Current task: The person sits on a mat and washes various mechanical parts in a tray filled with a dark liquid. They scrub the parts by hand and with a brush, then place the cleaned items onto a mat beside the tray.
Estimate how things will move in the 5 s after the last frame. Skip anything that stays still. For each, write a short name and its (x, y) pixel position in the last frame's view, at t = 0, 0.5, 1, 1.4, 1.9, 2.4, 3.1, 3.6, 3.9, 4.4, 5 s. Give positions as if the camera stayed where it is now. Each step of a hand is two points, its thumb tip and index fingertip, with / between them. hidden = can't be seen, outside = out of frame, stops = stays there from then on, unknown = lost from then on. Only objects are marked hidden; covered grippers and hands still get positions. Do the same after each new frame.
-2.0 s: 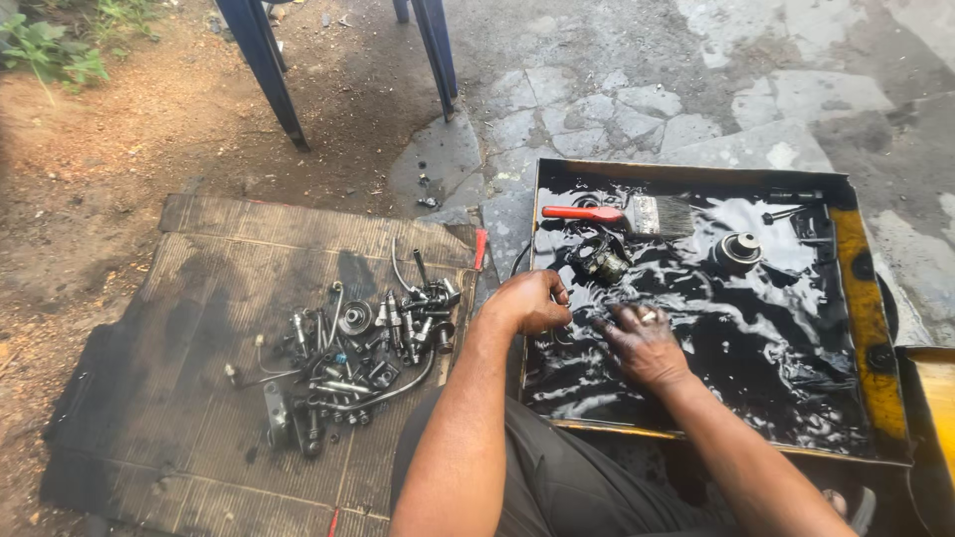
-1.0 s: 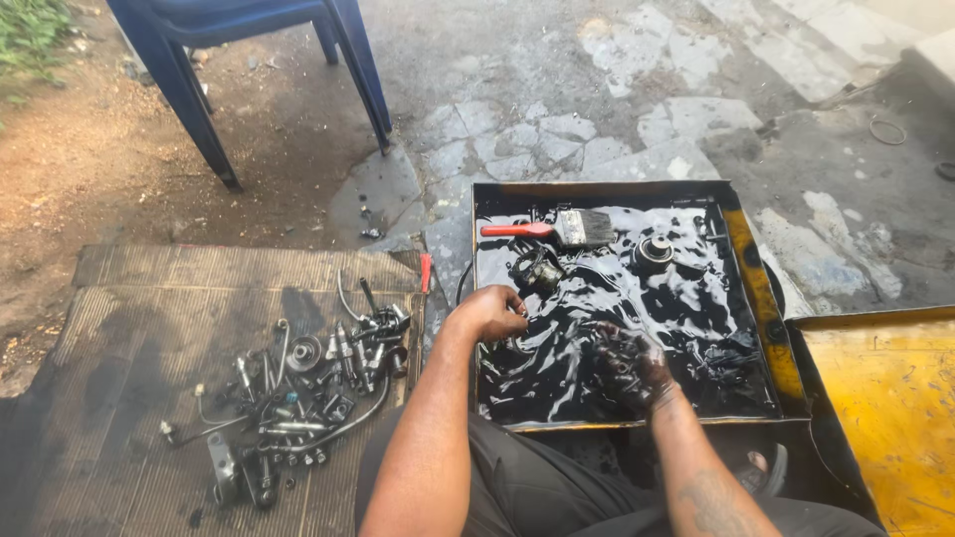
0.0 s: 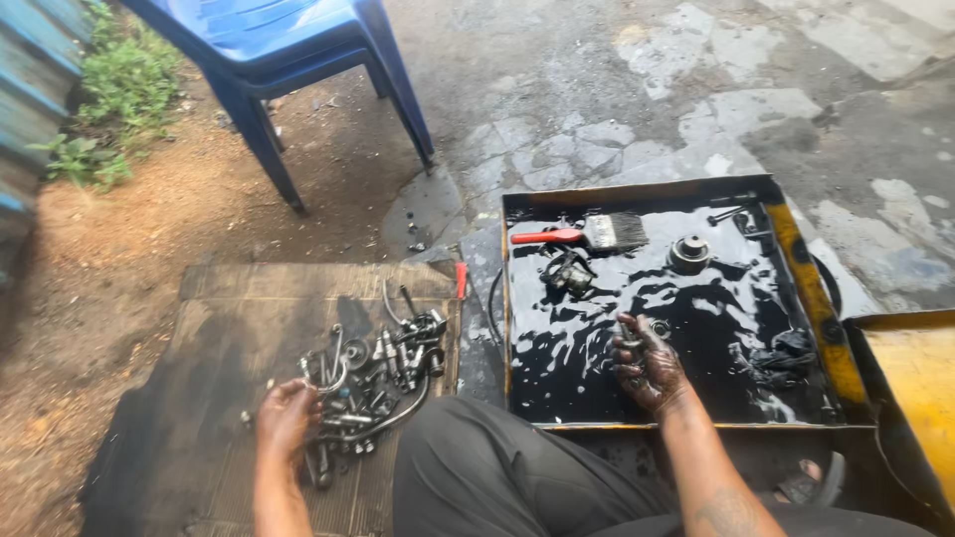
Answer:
handful of metal bolts: (639, 355) (636, 350) (639, 343) (619, 334) (603, 327) (597, 331) (407, 327) (353, 369) (360, 370) hidden hidden
left hand: (314, 386)/(309, 379) (326, 406)/(323, 402) (450, 343)/(446, 332) (591, 309)/(611, 311) (590, 303)/(606, 298) (574, 318)/(600, 302) (369, 294)/(402, 304) (367, 373)/(362, 369) (374, 377)/(360, 368) (353, 351)/(347, 347) (538, 280)/(535, 272)
right hand: (641, 316)/(620, 318) (650, 328)/(621, 313) (650, 312)/(631, 302) (634, 323)/(621, 302) (599, 321)/(594, 294) (697, 303)/(673, 281) (643, 372)/(651, 337) (663, 370)/(665, 346) (646, 379)/(657, 354) (586, 395)/(603, 351) (659, 314)/(713, 282)

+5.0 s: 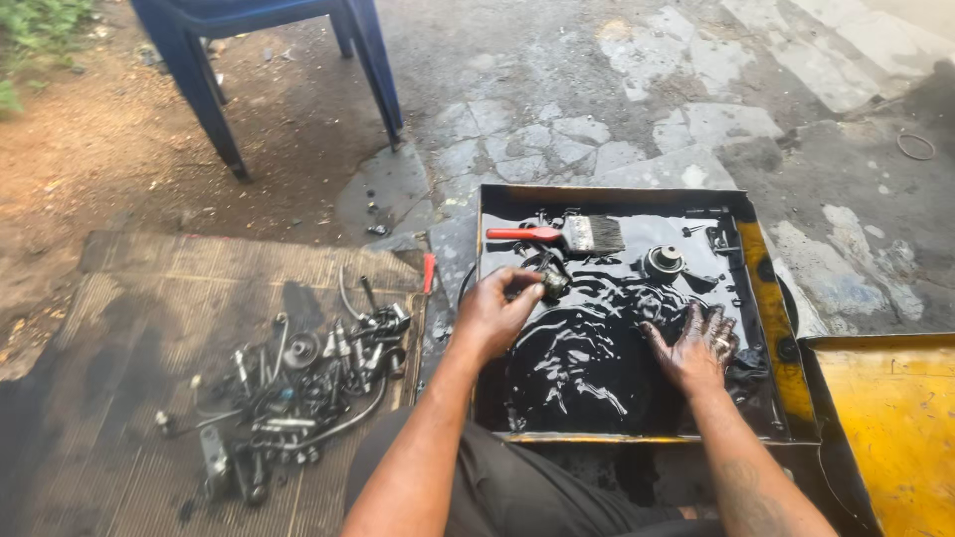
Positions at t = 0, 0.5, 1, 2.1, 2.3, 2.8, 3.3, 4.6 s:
left hand: (538, 290)/(533, 280) (545, 293)/(542, 286) (542, 309)/(536, 300) (531, 313)/(525, 305) (538, 298)/(541, 305) (566, 314)/(600, 314) (564, 316)/(590, 309) (621, 335)/(621, 335)
right hand: (645, 328)/(700, 299) (632, 327)/(674, 322) (555, 404)/(562, 333) (587, 350)/(582, 328) (595, 340)/(587, 344) (627, 328)/(609, 333) (627, 336)/(604, 314) (762, 318)/(668, 286)

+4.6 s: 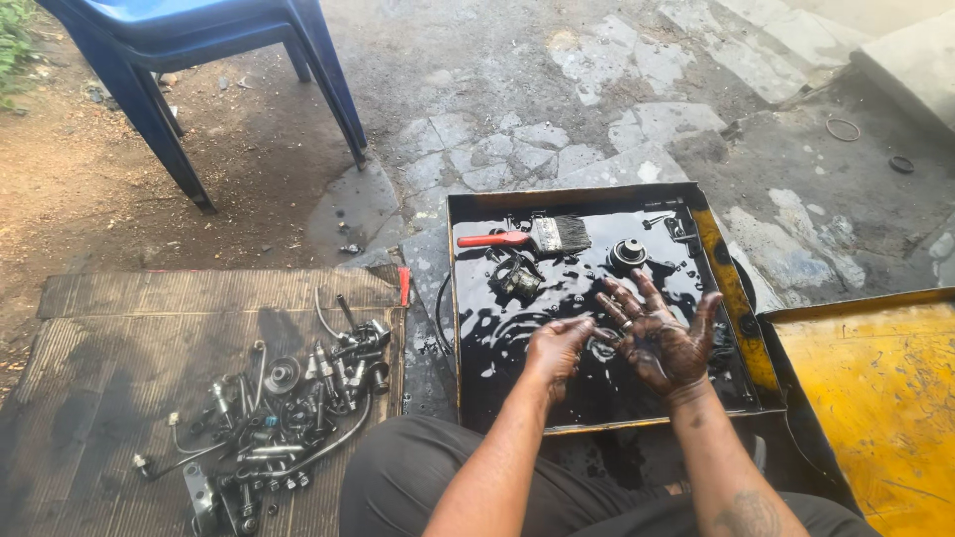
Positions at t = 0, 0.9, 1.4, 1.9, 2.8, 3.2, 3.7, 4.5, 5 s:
handful of metal bolts: (575, 343) hidden hidden hidden hidden hidden hidden (569, 362) (558, 352)
black soaked rag: (709, 341) (709, 341) (654, 309) (587, 296) stops
left hand: (588, 323)/(588, 323) (544, 304)/(541, 302) (542, 299)/(538, 305) (518, 296)/(532, 305) (548, 303)/(558, 314) (543, 300)/(551, 310) (544, 298)/(553, 309) (559, 312)/(583, 333) (540, 314)/(575, 326)
right hand: (710, 291)/(625, 271) (690, 371)/(721, 324) (667, 308)/(669, 293) (695, 367)/(707, 332) (626, 355)/(647, 327) (619, 364)/(637, 342) (608, 381)/(615, 352) (591, 361)/(582, 347) (631, 388)/(671, 341)

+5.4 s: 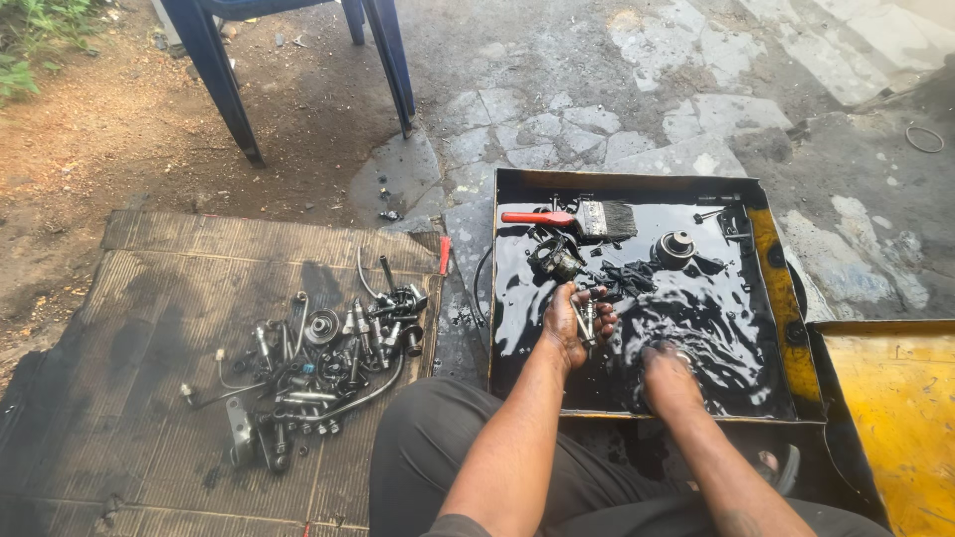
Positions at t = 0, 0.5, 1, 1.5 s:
right hand: (656, 375)/(649, 361) (618, 366)/(625, 345) (615, 367)/(625, 349) (611, 374)/(612, 354)

